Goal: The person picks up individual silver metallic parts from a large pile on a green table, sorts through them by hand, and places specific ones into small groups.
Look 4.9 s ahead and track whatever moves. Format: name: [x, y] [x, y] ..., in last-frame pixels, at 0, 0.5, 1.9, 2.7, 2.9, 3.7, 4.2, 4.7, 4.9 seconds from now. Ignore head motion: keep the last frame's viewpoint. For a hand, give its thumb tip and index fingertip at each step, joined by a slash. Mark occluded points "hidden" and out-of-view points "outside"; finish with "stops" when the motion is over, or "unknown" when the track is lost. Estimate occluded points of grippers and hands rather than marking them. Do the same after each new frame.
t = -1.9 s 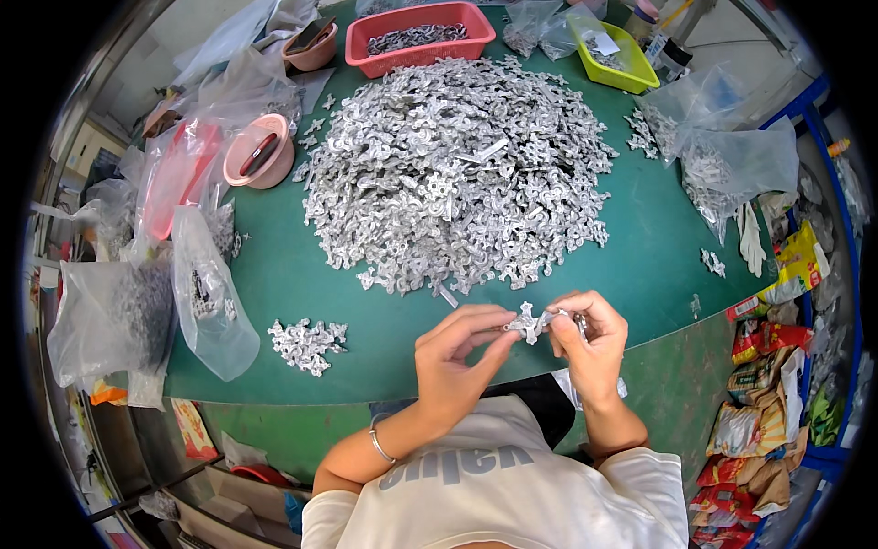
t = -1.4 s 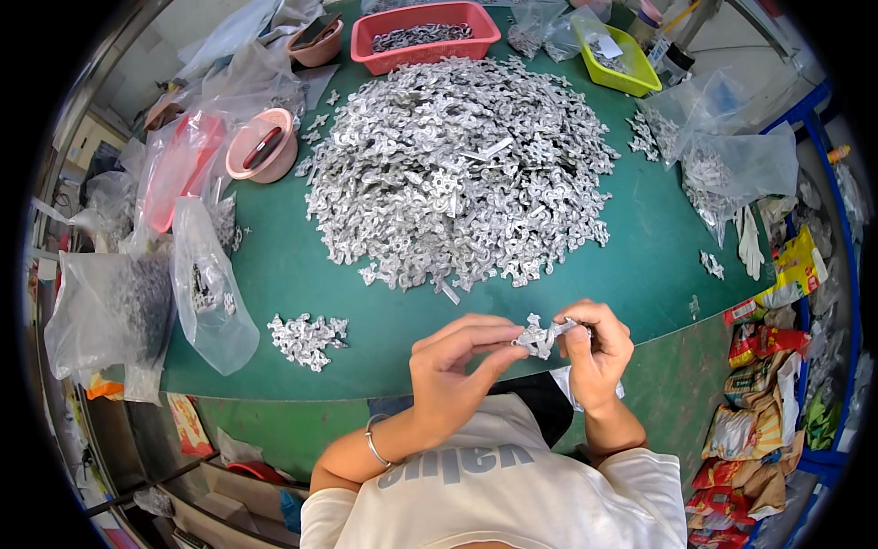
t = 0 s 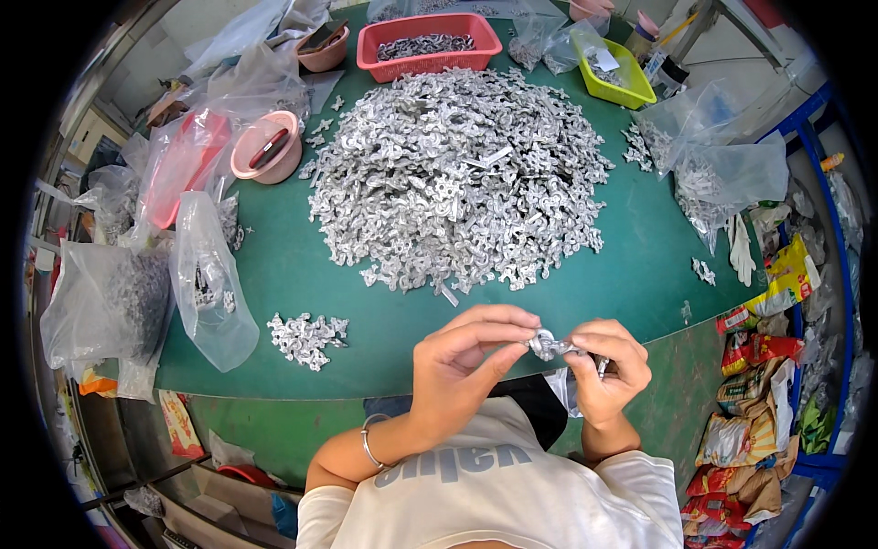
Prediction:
silver metal part: [547, 346] [544, 343] [522, 273] [530, 315] [523, 321] [390, 319] [351, 318] stops
silver metal part: hidden hidden hidden hidden hidden [569, 243] [539, 280] [512, 317] [513, 319]
silver metal part: [602, 364] [598, 380] [587, 336] [594, 360] [586, 374] hidden hidden [571, 331] [571, 338]
left hand: [520, 349]/[531, 331] [512, 350]/[524, 332] [519, 326]/[518, 272] [521, 350]/[528, 309] [515, 338]/[526, 307] [364, 337]/[372, 312] [449, 325]/[458, 294] [494, 327]/[495, 301] [494, 331]/[499, 304]
right hand: [561, 350]/[576, 337] [552, 359]/[571, 351] [542, 319]/[557, 310] [548, 345]/[569, 337] [539, 359]/[559, 348] [566, 240]/[570, 233] [559, 279]/[553, 285] [537, 321]/[537, 305] [538, 328]/[540, 316]

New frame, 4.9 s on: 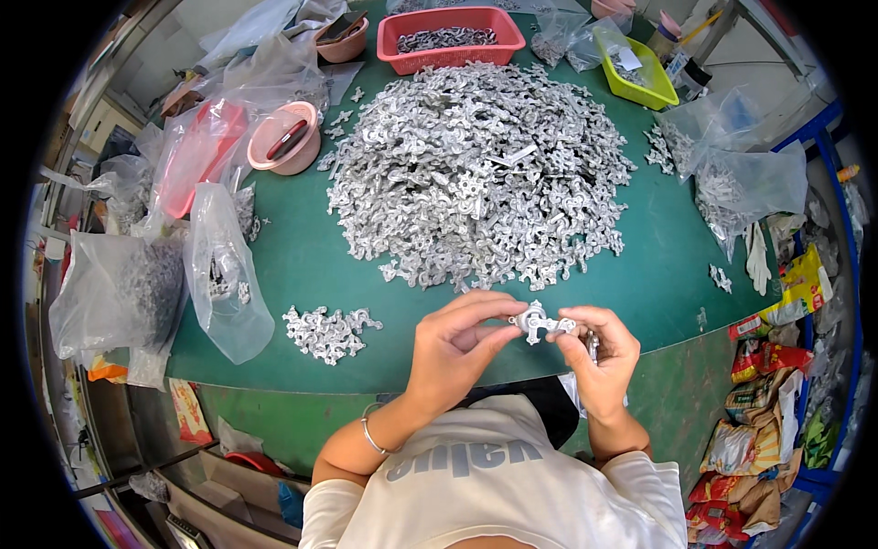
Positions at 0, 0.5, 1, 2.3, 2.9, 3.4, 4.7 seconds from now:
silver metal part: [535, 323] [525, 323] [323, 322] hidden hidden hidden hidden
silver metal part: hidden hidden hidden [530, 337] [537, 346] [558, 368] [569, 386]
silver metal part: [591, 343] hidden hidden [590, 378] [593, 385] [596, 405] [599, 394]
left hand: [516, 334]/[521, 307] [508, 333]/[514, 336] [336, 321]/[328, 319] [506, 340]/[513, 321] [508, 353]/[517, 331] [534, 366]/[548, 340] [553, 374]/[572, 354]
right hand: [559, 332]/[561, 320] [564, 318]/[555, 331] [586, 264]/[593, 251] [549, 359]/[549, 350] [550, 370]/[557, 360] [546, 401]/[577, 386] [563, 399]/[571, 377]

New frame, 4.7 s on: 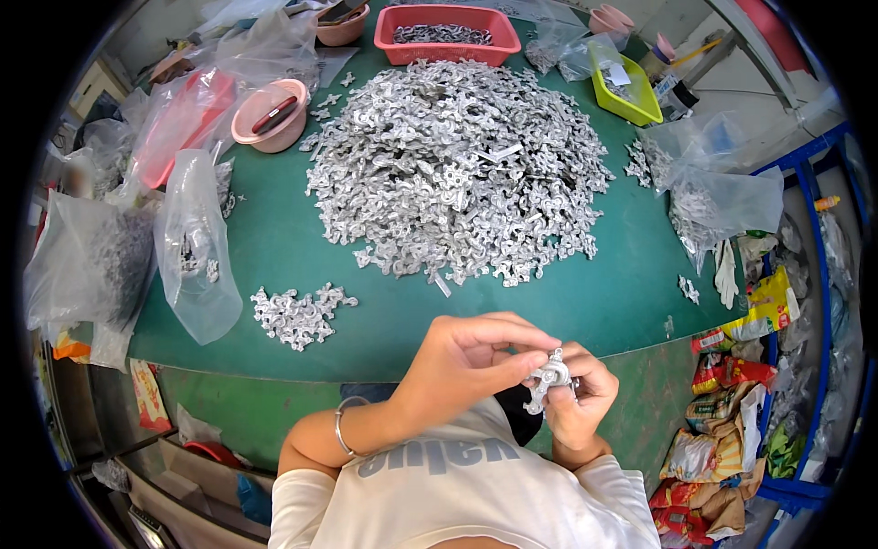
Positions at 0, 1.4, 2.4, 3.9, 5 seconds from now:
silver metal part: [549, 376] [550, 378] [549, 375] [534, 357] [497, 329]
silver metal part: [576, 386] hidden hidden [575, 390] [555, 344]
left hand: [535, 362]/[553, 343] [526, 392]/[543, 356] [525, 385]/[542, 350] [513, 387]/[525, 325] [485, 353]/[483, 299]
right hand: [541, 390]/[549, 369] [553, 386]/[548, 375] [554, 384]/[546, 374] [541, 387]/[553, 360] [541, 360]/[569, 299]

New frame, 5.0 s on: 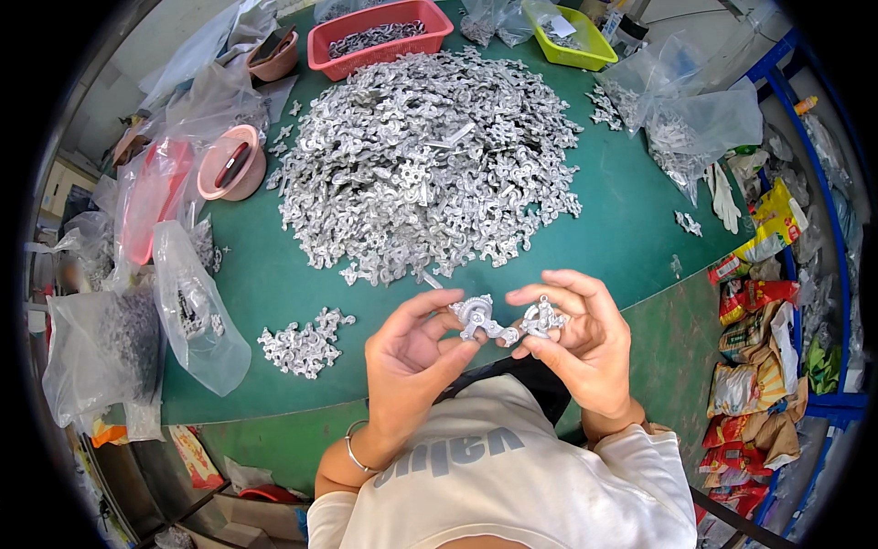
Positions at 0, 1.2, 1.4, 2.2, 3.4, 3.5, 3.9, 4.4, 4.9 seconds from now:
silver metal part: [479, 317] [483, 326] [489, 330] [526, 347] [303, 328] hidden hidden hidden hidden
silver metal part: [542, 318] [549, 308] [550, 313] [569, 359] hidden hidden [559, 245] [534, 318] [530, 312]
silver metal part: hidden hidden hidden hidden hidden hidden [533, 233] [482, 307] [494, 333]
left hand: [472, 345]/[457, 290] [473, 348]/[461, 293] [476, 353]/[469, 297] [504, 372]/[512, 307] [332, 341]/[334, 307] [317, 347]/[318, 315] [364, 328]/[363, 298] [479, 337]/[466, 280] [488, 363]/[479, 300]
right hand: [533, 338]/[545, 269] [577, 297]/[509, 274] [581, 301]/[513, 271] [539, 399]/[549, 357] [550, 247]/[540, 241] [538, 242]/[533, 233] [537, 234]/[543, 233] [494, 319]/[503, 308] [502, 314]/[493, 290]

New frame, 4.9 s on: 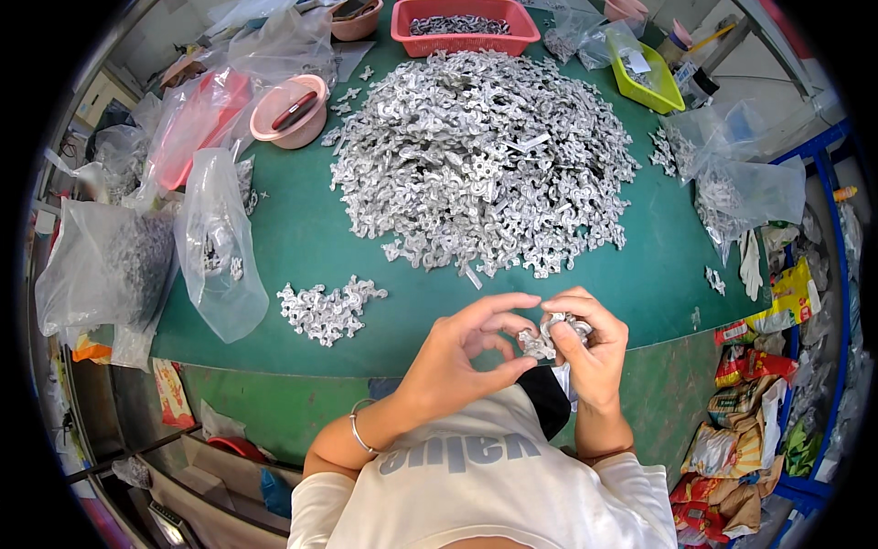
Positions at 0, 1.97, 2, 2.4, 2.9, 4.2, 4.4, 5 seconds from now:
silver metal part: [578, 329] [577, 272] [581, 275] [571, 313] [581, 335] [601, 397] [602, 397] [602, 374]
silver metal part: hidden [558, 257] [560, 256] [516, 308] [522, 326] [570, 370] [574, 369] [558, 344]
left hand: [526, 369]/[532, 307] [400, 302]/[396, 281] [410, 304]/[407, 283] [499, 325]/[500, 295] [498, 336]/[502, 318] [542, 369]/[569, 337] [542, 369]/[571, 338] [531, 348]/[550, 322]
right hand: [551, 325]/[548, 300] [558, 258]/[561, 250] [564, 258]/[563, 253] [549, 301]/[540, 298] [553, 328]/[552, 313] [561, 417]/[592, 387] [566, 420]/[594, 388] [568, 378]/[585, 362]

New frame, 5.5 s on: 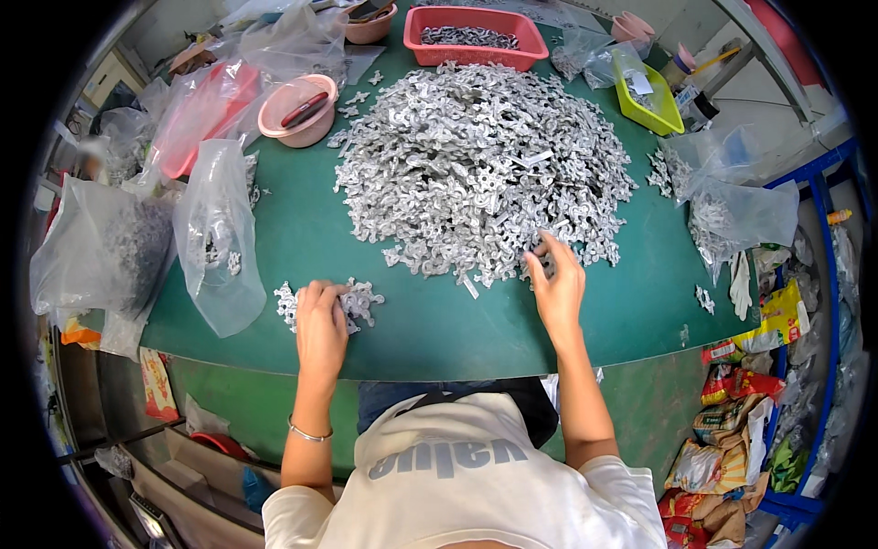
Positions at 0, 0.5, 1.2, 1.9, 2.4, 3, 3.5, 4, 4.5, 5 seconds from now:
silver metal part: hidden hidden [561, 354] hidden hidden hidden hidden hidden [592, 346] hidden
silver metal part: hidden [529, 271] [519, 337] [522, 342] [549, 281] hidden hidden hidden hidden hidden
silver metal part: hidden hidden hidden hidden hidden hidden [536, 226] [528, 296] [528, 328] [378, 313]
left hand: [334, 306]/[345, 290] [425, 310]/[432, 286] [499, 349]/[508, 318] [499, 337]/[506, 342] [496, 353]/[503, 340] [486, 349]/[491, 340] [489, 349]/[494, 339] [497, 316]/[495, 272] [503, 338]/[511, 312] [374, 317]/[380, 307]
right hand: [532, 254]/[539, 242] [543, 271]/[534, 267] [538, 350]/[537, 325] [548, 340]/[535, 339] [560, 260]/[556, 272] [544, 218]/[539, 232] [545, 230]/[548, 225] [561, 297]/[547, 292] [562, 335]/[551, 326] [574, 259]/[570, 261]

